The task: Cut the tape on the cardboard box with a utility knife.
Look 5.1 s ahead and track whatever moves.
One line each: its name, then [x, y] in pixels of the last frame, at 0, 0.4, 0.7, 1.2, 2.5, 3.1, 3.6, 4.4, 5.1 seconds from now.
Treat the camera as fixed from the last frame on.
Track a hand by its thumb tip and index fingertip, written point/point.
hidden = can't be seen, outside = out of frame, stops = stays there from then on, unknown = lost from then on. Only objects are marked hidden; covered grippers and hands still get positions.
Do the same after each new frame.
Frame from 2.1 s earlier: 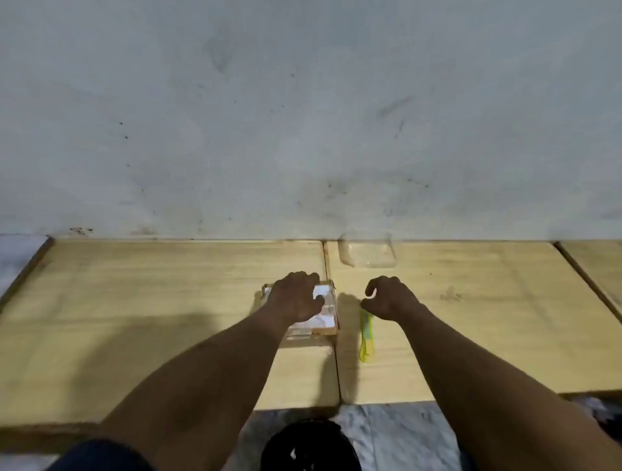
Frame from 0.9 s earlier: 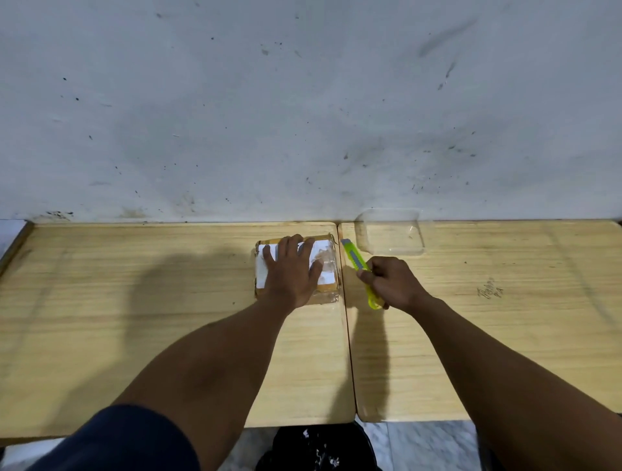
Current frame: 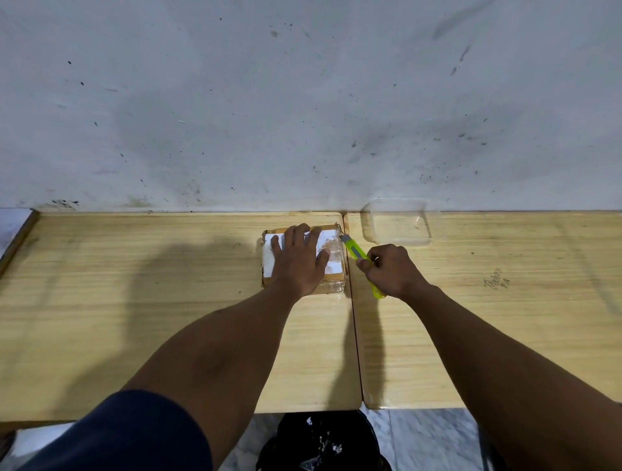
cardboard box with white label: [303, 257] [303, 255] [303, 257] [304, 258] [305, 258] [319, 246] [321, 251] [315, 249] [315, 249]
yellow-green utility knife: [363, 265] [356, 260] [353, 253] [353, 257] [395, 282] [378, 264] [374, 268] [367, 257] [356, 287]
left hand: [323, 251]/[317, 230] [323, 249]/[316, 229] [324, 245]/[313, 221] [326, 247]/[314, 223] [318, 259]/[319, 236] [336, 247]/[326, 224] [336, 247]/[332, 227] [330, 242]/[323, 223] [327, 241]/[323, 222]
right hand: [360, 259]/[371, 274] [350, 263]/[358, 266] [348, 260]/[348, 253] [353, 264]/[349, 258] [401, 288]/[388, 268] [382, 270]/[374, 246] [375, 271]/[367, 247] [372, 261]/[362, 239] [359, 291]/[347, 268]

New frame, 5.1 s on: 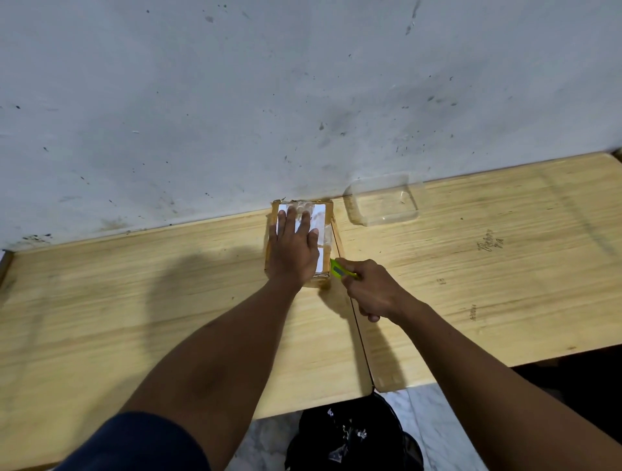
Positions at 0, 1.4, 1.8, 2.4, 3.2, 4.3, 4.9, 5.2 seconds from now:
cardboard box with white label: [300, 242] [298, 260] [303, 262] [308, 258] [306, 253] [306, 255] [307, 257] [307, 261]
yellow-green utility knife: [346, 273] [374, 270] [380, 274] [368, 249] [362, 242] [365, 269] [397, 258] [402, 264]
left hand: [311, 231]/[305, 213] [314, 250]/[309, 229] [304, 240]/[298, 221] [319, 245]/[303, 227] [319, 239]/[305, 222] [319, 238]/[305, 218] [320, 242]/[307, 219] [319, 248]/[308, 227]
right hand: [351, 276]/[336, 255] [380, 275]/[364, 254] [386, 280]/[370, 259] [370, 255]/[363, 227] [369, 246]/[352, 225] [375, 278]/[357, 258] [392, 254]/[389, 237] [396, 258]/[394, 241]

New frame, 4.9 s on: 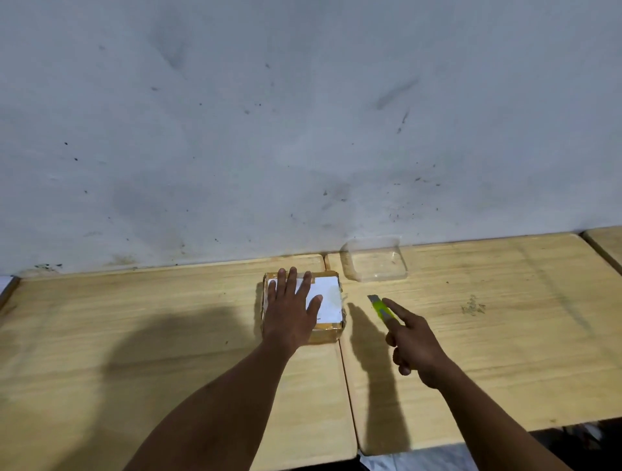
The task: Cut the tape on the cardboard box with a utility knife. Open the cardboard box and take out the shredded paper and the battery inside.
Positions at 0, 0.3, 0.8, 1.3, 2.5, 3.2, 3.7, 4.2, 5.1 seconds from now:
cardboard box with white label: [303, 307] [303, 312] [302, 312] [292, 314] [284, 299] [286, 300] [285, 292] [281, 280] [280, 280]
yellow-green utility knife: [386, 316] [391, 322] [385, 343] hidden [361, 350] stops
left hand: [317, 294]/[306, 271] [315, 300]/[306, 279] [346, 306]/[307, 274] [323, 345]/[307, 282] [274, 338]/[248, 280] [271, 331]/[244, 272] [271, 275]/[231, 245] [257, 256]/[239, 238] [249, 256]/[238, 238]
right hand: [382, 311]/[379, 295] [385, 315]/[384, 299] [384, 334]/[382, 331] [327, 313]/[321, 295] [296, 324]/[309, 276] [298, 292]/[306, 260] [308, 258]/[310, 236] [291, 265]/[309, 227] [279, 306]/[269, 280]

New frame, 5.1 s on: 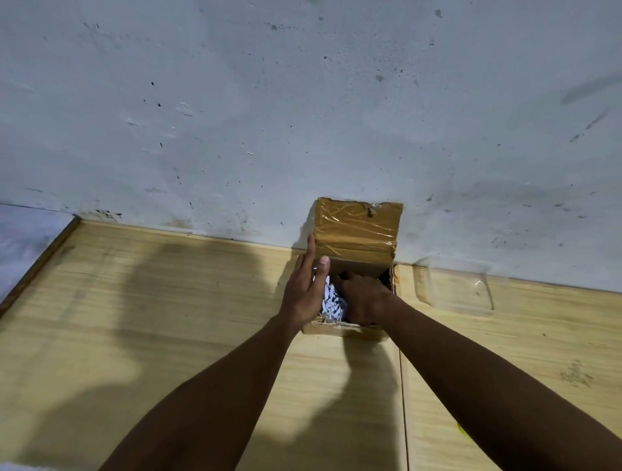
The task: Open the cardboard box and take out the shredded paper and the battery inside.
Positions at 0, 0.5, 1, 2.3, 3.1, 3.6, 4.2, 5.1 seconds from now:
cardboard box with white label: [350, 288] [348, 284] [351, 290] [350, 302] stops
white shredded paper: [334, 301] [332, 296] [342, 286] [348, 406] [355, 430] [354, 426] [353, 425] [350, 440]
left hand: [326, 256]/[313, 230] [321, 251]/[310, 227] [303, 248]/[303, 233] [296, 382]/[303, 349] [334, 414]/[332, 377] [306, 374]/[312, 372] [288, 374]/[311, 357] [337, 422]/[314, 351]
right hand: [339, 315]/[331, 282] [330, 310]/[321, 278] [348, 303]/[336, 249] [384, 424]/[378, 385] [379, 407]/[371, 379] [398, 381]/[393, 370] [384, 376]/[375, 374] [373, 448]/[368, 434]

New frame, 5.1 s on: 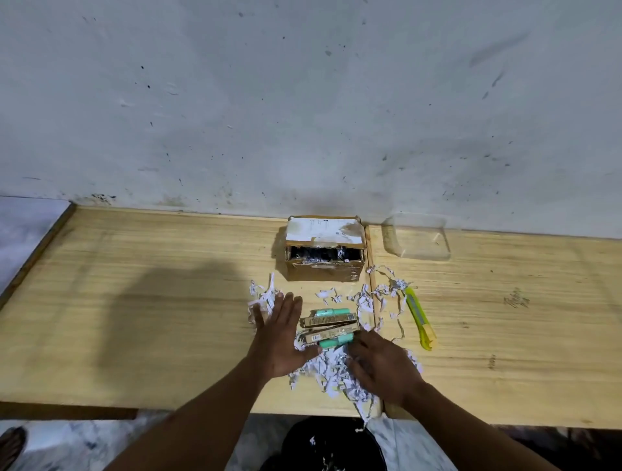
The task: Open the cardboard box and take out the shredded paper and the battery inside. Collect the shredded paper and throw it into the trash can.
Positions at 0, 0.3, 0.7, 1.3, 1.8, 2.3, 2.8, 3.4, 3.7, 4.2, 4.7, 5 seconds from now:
yellow-green utility knife: [420, 318] [420, 318] [420, 318] [420, 318] [420, 318] [420, 318] [420, 318] [420, 318] [420, 318] [420, 311] [457, 307] [441, 296]
bunch of green batteries and brown packs: [330, 327] [330, 327] [323, 327] [326, 311] [318, 314] [328, 301] [437, 279] [496, 317] [493, 316] [514, 330] stops
left hand: [320, 346]/[298, 296] [311, 338]/[299, 295] [299, 314]/[292, 291] [295, 309]/[293, 290] [294, 317]/[286, 291] [297, 323]/[284, 293] [297, 323]/[283, 294] [297, 323]/[283, 294] [297, 323]/[283, 293] [297, 324]/[284, 295] [296, 324]/[284, 296] [299, 319]/[286, 294]
right hand: [350, 361]/[346, 353] [360, 348]/[347, 344] [338, 348]/[325, 322] [330, 323]/[329, 294] [320, 326]/[320, 301] [330, 317]/[325, 291] [437, 294]/[436, 273] [478, 314]/[517, 302] [477, 310]/[512, 294] [411, 321]/[416, 295] [454, 314]/[460, 301] [429, 298]/[433, 282]

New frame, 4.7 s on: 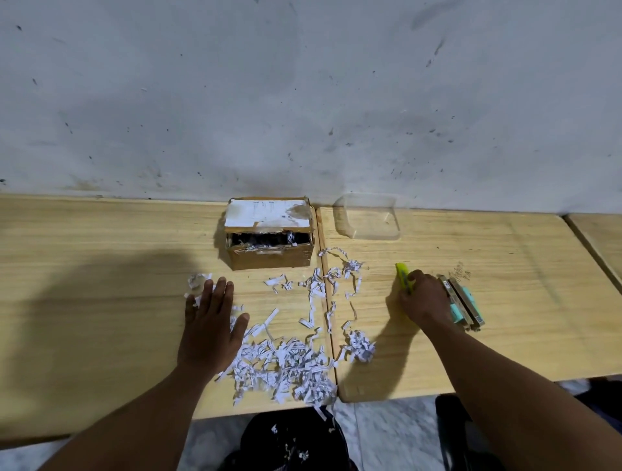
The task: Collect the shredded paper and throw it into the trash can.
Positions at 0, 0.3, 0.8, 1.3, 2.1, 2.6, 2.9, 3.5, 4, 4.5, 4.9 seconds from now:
yellow-green utility knife: [406, 285] [392, 275] [407, 293] stops
white shredded paper: [287, 365] [287, 365] [292, 359] [287, 355] [292, 349] [289, 322] [294, 314] [282, 301] [284, 302] [286, 314] [296, 375]
left hand: [243, 316]/[229, 287] [245, 311]/[231, 285] [263, 297]/[260, 296] [218, 274]/[213, 258] [278, 358]/[267, 290] [271, 395]/[265, 295] [290, 355]/[269, 282] [273, 323]/[256, 277] [283, 330]/[275, 279] [268, 322]/[265, 309] [274, 387]/[271, 372]
right hand: [405, 292]/[409, 279] [381, 278]/[384, 261] [326, 275]/[320, 265] [322, 276]/[319, 258] [311, 372]/[317, 296] [307, 384]/[319, 292] [304, 350]/[324, 276] [294, 327]/[302, 272] [290, 314]/[289, 281] [289, 319]/[290, 301] [297, 388]/[302, 380]

